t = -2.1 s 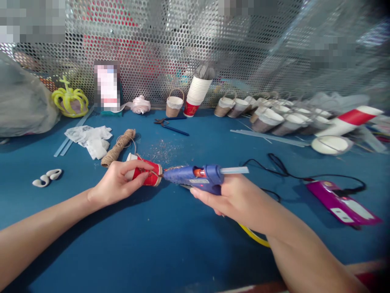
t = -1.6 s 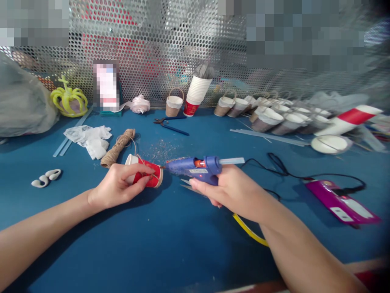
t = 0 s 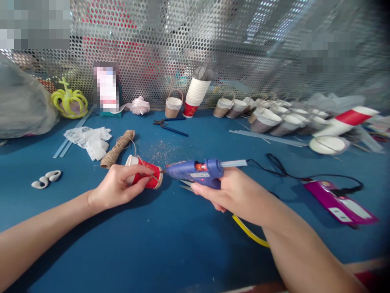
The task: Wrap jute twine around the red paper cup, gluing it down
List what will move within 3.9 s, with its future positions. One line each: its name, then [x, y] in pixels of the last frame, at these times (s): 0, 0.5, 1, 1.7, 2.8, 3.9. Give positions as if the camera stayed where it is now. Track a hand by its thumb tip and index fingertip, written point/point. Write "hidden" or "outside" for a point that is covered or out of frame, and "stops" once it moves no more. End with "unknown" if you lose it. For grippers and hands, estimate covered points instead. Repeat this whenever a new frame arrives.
blue hot glue gun: [197, 171] [196, 170] [196, 173] [193, 166] [196, 171] [190, 166]
right hand: [192, 184]/[204, 192] [191, 185]/[203, 192] [193, 187]/[200, 194] [188, 180]/[197, 189] [192, 185]/[201, 192] [188, 180]/[197, 189]

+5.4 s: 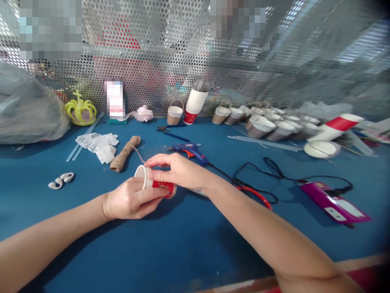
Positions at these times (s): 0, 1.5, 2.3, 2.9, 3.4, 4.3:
red paper cup: [157, 182] [156, 180] [156, 179] [156, 179] [155, 179] [147, 166]
jute twine strand: [141, 159] [159, 156] [156, 160] [154, 161] [152, 160] [162, 159]
left hand: [158, 196]/[166, 193] [155, 184]/[159, 175] [154, 187]/[161, 181] [154, 186]/[162, 182] [153, 184]/[158, 180] [148, 164]/[149, 158]
right hand: [146, 175]/[144, 172] [169, 154]/[167, 151] [168, 159]/[165, 158] [166, 162]/[163, 162] [166, 163]/[162, 163] [162, 169]/[164, 169]

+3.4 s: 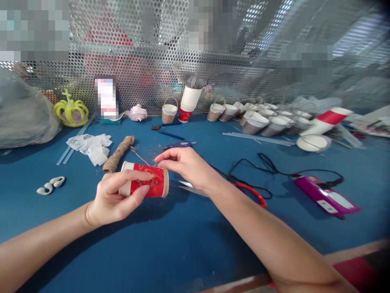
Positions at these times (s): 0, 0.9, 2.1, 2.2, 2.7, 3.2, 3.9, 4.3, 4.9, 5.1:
red paper cup: [147, 181] [139, 167] [139, 169] [139, 169] [138, 169] [138, 168] [139, 168] [141, 167] [142, 168] [147, 173]
jute twine strand: [145, 161] [155, 160] [154, 160] [155, 160] [154, 160] [154, 161] [154, 161] [158, 160] [156, 150] [138, 156]
left hand: [145, 186]/[150, 181] [140, 165]/[141, 159] [140, 166]/[142, 160] [140, 166]/[142, 161] [141, 163]/[142, 160] [140, 161]/[141, 159] [140, 160]/[141, 158] [142, 172]/[145, 160] [145, 167]/[147, 157] [148, 179]/[155, 164]
right hand: [159, 163]/[155, 163] [155, 170]/[157, 170] [154, 169]/[158, 171] [154, 169]/[157, 170] [155, 170]/[158, 171] [153, 174]/[157, 171] [154, 176]/[158, 171] [156, 159]/[160, 165] [164, 153]/[163, 157] [161, 153]/[151, 161]

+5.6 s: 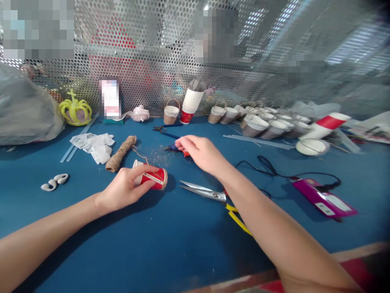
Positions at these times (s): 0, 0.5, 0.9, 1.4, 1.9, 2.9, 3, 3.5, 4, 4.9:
blue hot glue gun: [179, 147] [185, 143] [194, 154] [192, 165] [193, 171] [193, 177] [193, 177] [192, 175] [192, 178] [190, 167]
left hand: [153, 180]/[157, 171] [151, 172]/[152, 167] [149, 172]/[152, 169] [148, 171]/[152, 167] [149, 170]/[151, 167] [149, 171]/[152, 167] [150, 170]/[151, 167] [149, 170]/[151, 166] [149, 170]/[151, 166] [149, 178]/[153, 171]
right hand: [181, 140]/[175, 147] [189, 154]/[189, 147] [188, 167]/[187, 169] [186, 175]/[198, 187] [189, 182]/[197, 189] [190, 188]/[208, 195] [190, 187]/[208, 196] [191, 184]/[206, 194] [190, 188]/[208, 196] [186, 178]/[200, 188]

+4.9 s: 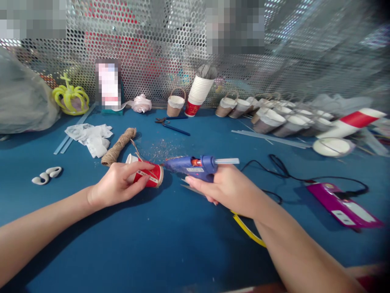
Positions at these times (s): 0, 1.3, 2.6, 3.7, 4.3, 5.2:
blue hot glue gun: [193, 166] [196, 170] [196, 174] [195, 166] [193, 164] [196, 177]
right hand: [188, 178]/[204, 191] [191, 182]/[210, 195] [193, 185]/[213, 199] [189, 180]/[202, 190] [188, 179]/[199, 186] [192, 189]/[212, 201]

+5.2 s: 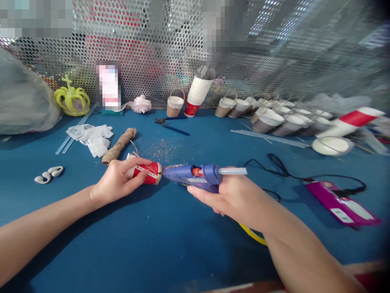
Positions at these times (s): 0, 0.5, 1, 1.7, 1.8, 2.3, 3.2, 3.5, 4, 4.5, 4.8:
red paper cup: [145, 171] [145, 169] [145, 170] [148, 177] [147, 177] [149, 179] stops
blue hot glue gun: [194, 175] [199, 158] [182, 134] [183, 137] stops
jute twine strand: [136, 150] [135, 150] [132, 149] [132, 148] [141, 143] [155, 131] [156, 131] [155, 133] [152, 138] [149, 143] [148, 145]
left hand: [147, 171]/[149, 164] [144, 170]/[149, 163] [146, 176]/[152, 169] [150, 189]/[157, 180] [149, 186]/[157, 177] [150, 176]/[152, 164] [150, 177]/[153, 166] [147, 181]/[152, 171] [146, 184]/[153, 175] [145, 186]/[154, 178] [145, 186]/[154, 178]
right hand: [191, 187]/[211, 198] [191, 173]/[200, 180] [177, 138]/[180, 145] [131, 158]/[135, 164] [138, 153]/[141, 154] [162, 135]/[162, 140] [161, 136]/[165, 144] [159, 141]/[162, 148] [154, 148]/[161, 155] [153, 151]/[157, 160] [150, 155]/[154, 161]

